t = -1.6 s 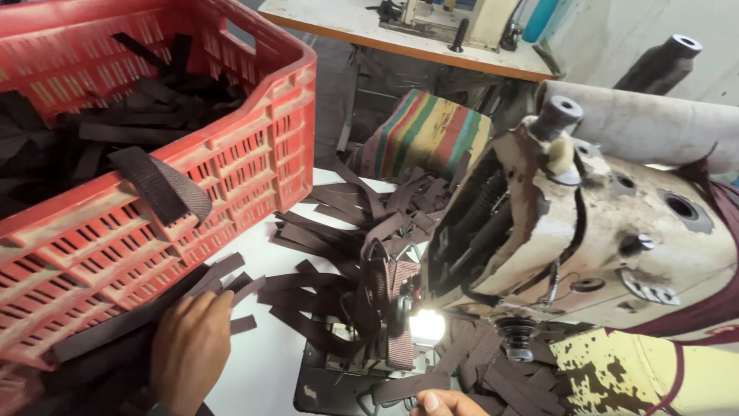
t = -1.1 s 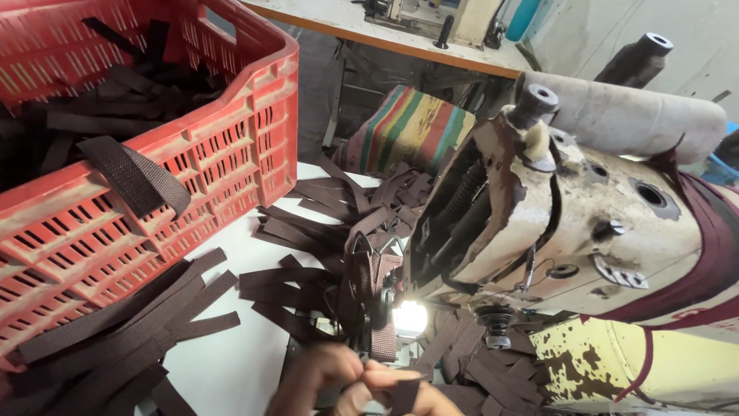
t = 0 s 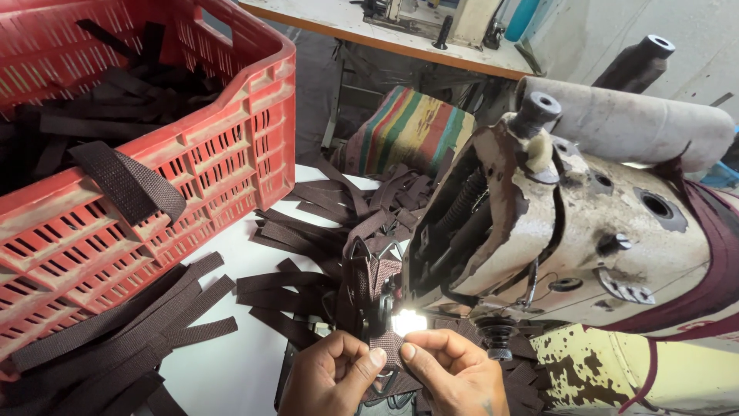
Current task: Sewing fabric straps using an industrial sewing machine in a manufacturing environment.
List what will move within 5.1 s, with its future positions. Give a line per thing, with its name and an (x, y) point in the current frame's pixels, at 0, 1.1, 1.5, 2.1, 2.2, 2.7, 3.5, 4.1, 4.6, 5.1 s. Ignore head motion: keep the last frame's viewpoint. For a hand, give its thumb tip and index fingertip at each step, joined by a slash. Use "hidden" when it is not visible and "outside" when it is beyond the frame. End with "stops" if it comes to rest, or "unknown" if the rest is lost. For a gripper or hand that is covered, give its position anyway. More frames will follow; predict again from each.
brown webbing strap loop: (382, 357) (379, 349) (379, 329) (381, 315) (381, 315) (382, 313) (373, 306) (364, 305) (370, 311) (368, 295)
brown webbing strap: (400, 352) (404, 355) (407, 336) (412, 329) (412, 330) (413, 329) (419, 316) (422, 317) (380, 343) (382, 343)
triangular metal ring: (380, 382) (384, 356) (385, 347) (389, 334) (389, 334) (390, 333) hidden hidden hidden (380, 276)
left hand: (378, 362)/(369, 373) (373, 340)/(375, 328) (369, 314)/(381, 297) (379, 298)/(383, 286) (378, 299)/(383, 287) (372, 302)/(389, 285) (375, 327)/(376, 293) (367, 308)/(359, 275) (394, 359)/(378, 341) (400, 354)/(376, 332)

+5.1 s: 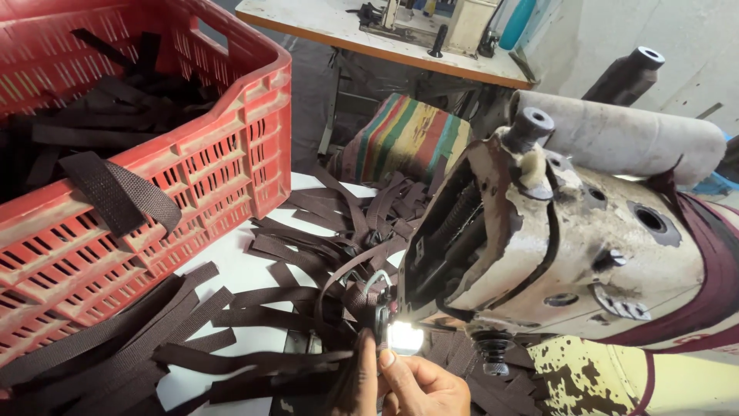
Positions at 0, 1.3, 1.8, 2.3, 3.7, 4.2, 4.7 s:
brown webbing strap loop: (365, 304) (372, 286) stops
brown webbing strap loop: hidden (396, 392) (362, 397) (366, 402) (381, 415) (366, 414) (352, 413)
triangular metal ring: hidden hidden (401, 401) (396, 406) (366, 414) (387, 408) hidden
left hand: (397, 363)/(373, 341) outside outside/(368, 409) outside/(356, 391) (350, 406)/(368, 379) outside (346, 399)/(353, 379)
right hand: (388, 361)/(381, 370) (417, 396)/(416, 387) outside/(398, 414) outside/(405, 395) (387, 415)/(377, 400) unknown

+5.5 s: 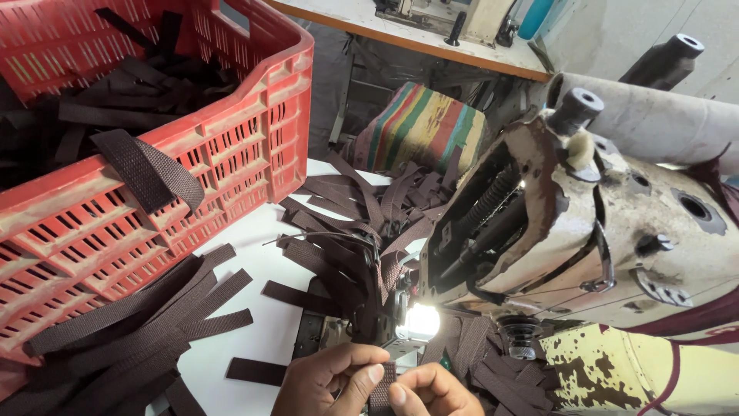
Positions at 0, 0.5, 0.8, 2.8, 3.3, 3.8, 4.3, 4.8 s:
brown webbing strap loop: (382, 389) (399, 357) (391, 350) (395, 347) (398, 343) (394, 341) (393, 341) (396, 349)
left hand: (372, 381)/(384, 367) (388, 345)/(384, 315) (383, 327)/(383, 302) (388, 359)/(379, 347) (398, 355)/(382, 370) (393, 356)/(386, 376) stops

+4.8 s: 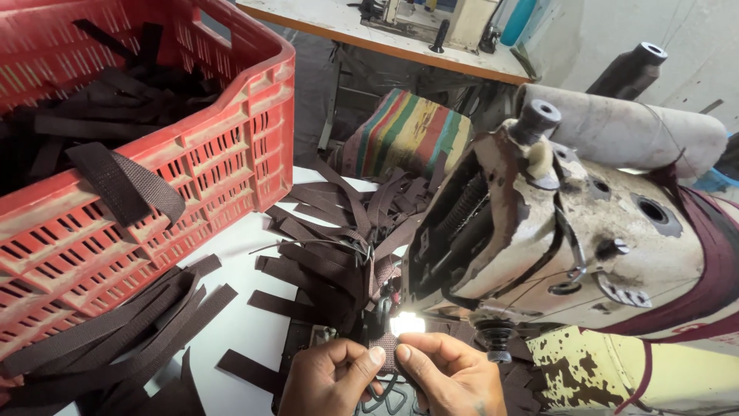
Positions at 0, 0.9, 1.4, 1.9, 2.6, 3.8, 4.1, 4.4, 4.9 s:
brown webbing strap loop: (385, 356) (383, 359) (377, 344) (377, 322) (378, 321) (362, 311) (361, 312) (364, 297) (367, 289)
triangular metal ring: (380, 387) (381, 386) (373, 363) (382, 339) (385, 337) hidden hidden hidden (393, 283)
brown webbing strap: (403, 357) (406, 366) (406, 353) (411, 336) (414, 337) (428, 320) (426, 321) (388, 338) (390, 349)
left hand: (378, 361)/(375, 380) (375, 349)/(382, 350) (370, 331)/(374, 319) (375, 307)/(378, 292) (371, 309)/(395, 312) (365, 328)/(355, 285) (361, 319)/(371, 302) (361, 364)/(361, 328) (386, 389)/(379, 328)
right hand: (407, 355)/(402, 346) (403, 392)/(396, 409) (372, 377)/(354, 392) (376, 348)/(359, 368) (378, 347)/(361, 359) (412, 328)/(418, 326) (412, 327)/(420, 342) (418, 340)/(415, 352) (389, 358)/(378, 369)

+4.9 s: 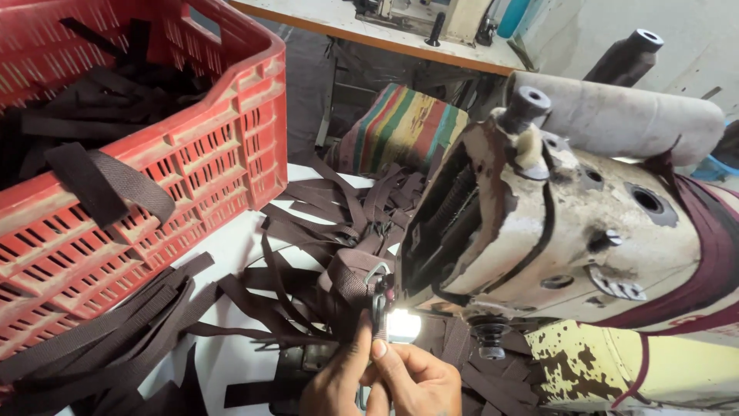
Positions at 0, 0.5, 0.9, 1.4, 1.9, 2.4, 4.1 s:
brown webbing strap loop: (352, 281) (346, 259) stops
triangular metal ring: (379, 274) (373, 254) stops
brown webbing strap loop: hidden hidden hidden (449, 387) (342, 368) (358, 387) (356, 401)
triangular metal ring: hidden hidden hidden hidden (385, 386) (384, 388) outside
left hand: (376, 381)/(368, 320) (304, 304)/(320, 317) (281, 292)/(291, 282) outside/(384, 392) (325, 396)/(338, 379) (339, 401)/(356, 379) (342, 381)/(348, 349)
right hand: (378, 349)/(367, 360) (432, 347)/(457, 340) (445, 339)/(462, 341) (474, 351)/(467, 360) (383, 397)/(392, 380) (397, 384)/(387, 373) outside

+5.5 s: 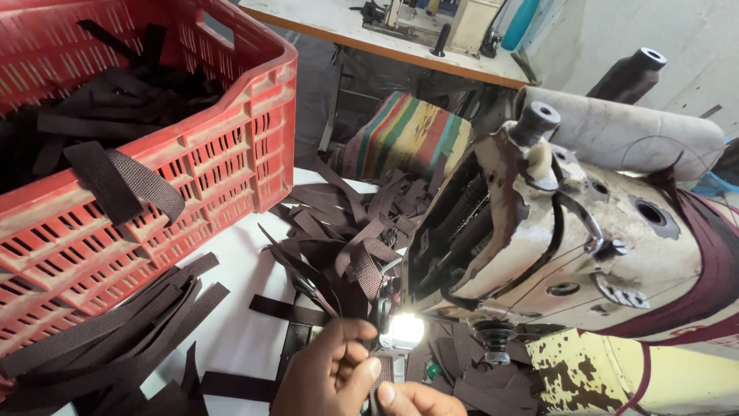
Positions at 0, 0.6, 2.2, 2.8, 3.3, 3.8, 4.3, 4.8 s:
brown webbing strap loop: (382, 373) (373, 364) (381, 352) (379, 355) (380, 356) (381, 360) (381, 363) (375, 349)
triangular metal ring: hidden (372, 401) hidden (377, 391) (377, 391) (379, 392) (378, 392) (374, 371)
brown webbing strap: hidden hidden (372, 413) (410, 363) (404, 360) (397, 359) (409, 369) (403, 360)
left hand: (371, 372)/(371, 340) (368, 339)/(368, 308) (359, 394)/(352, 361) (373, 369)/(373, 381) (376, 368)/(372, 382) (377, 366)/(365, 363) (374, 353)/(380, 354) (367, 336)/(370, 324)
right hand: (389, 390)/(380, 396) (385, 357)/(370, 370) outside/(403, 415) (429, 374)/(423, 355) (421, 370)/(418, 355) (404, 365)/(403, 351) (392, 398)/(382, 415) (370, 384)/(356, 396)

